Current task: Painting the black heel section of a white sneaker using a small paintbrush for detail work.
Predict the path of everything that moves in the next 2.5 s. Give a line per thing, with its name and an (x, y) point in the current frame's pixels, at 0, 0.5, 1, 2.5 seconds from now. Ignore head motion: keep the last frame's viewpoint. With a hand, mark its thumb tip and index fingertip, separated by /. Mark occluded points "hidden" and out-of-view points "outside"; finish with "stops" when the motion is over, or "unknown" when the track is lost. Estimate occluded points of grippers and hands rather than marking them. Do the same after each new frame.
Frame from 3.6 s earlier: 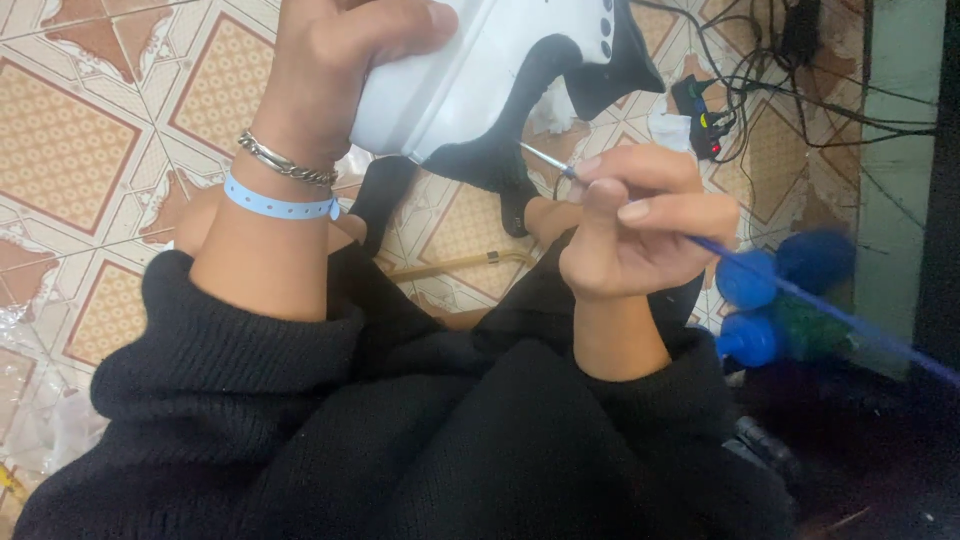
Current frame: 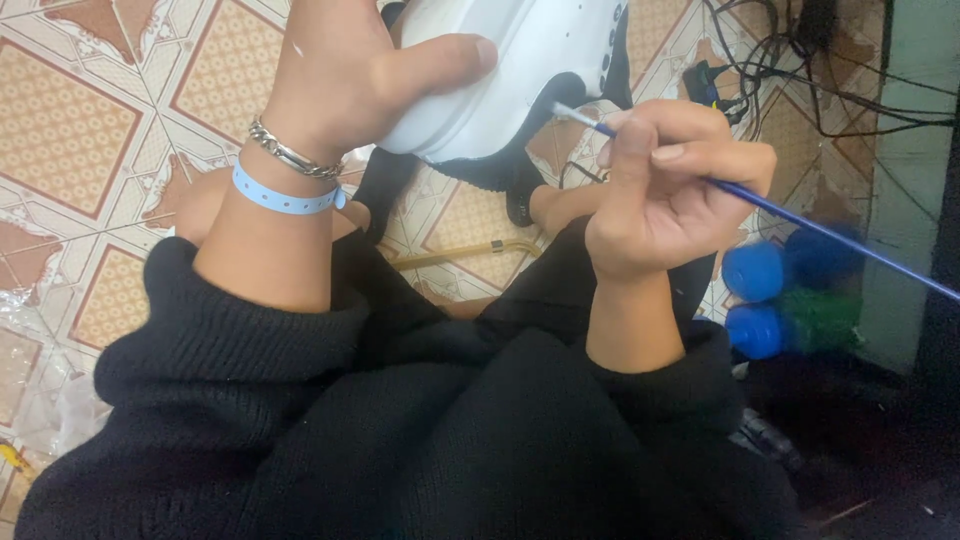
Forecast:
white and black sneaker: (502, 75) (501, 68) (499, 61) (520, 27)
thin blue paintbrush: (765, 206) (765, 207) (776, 218) (775, 281)
right hand: (641, 123)/(674, 159) (640, 123)/(673, 161) (664, 124)/(691, 170) (616, 181)/(654, 217)

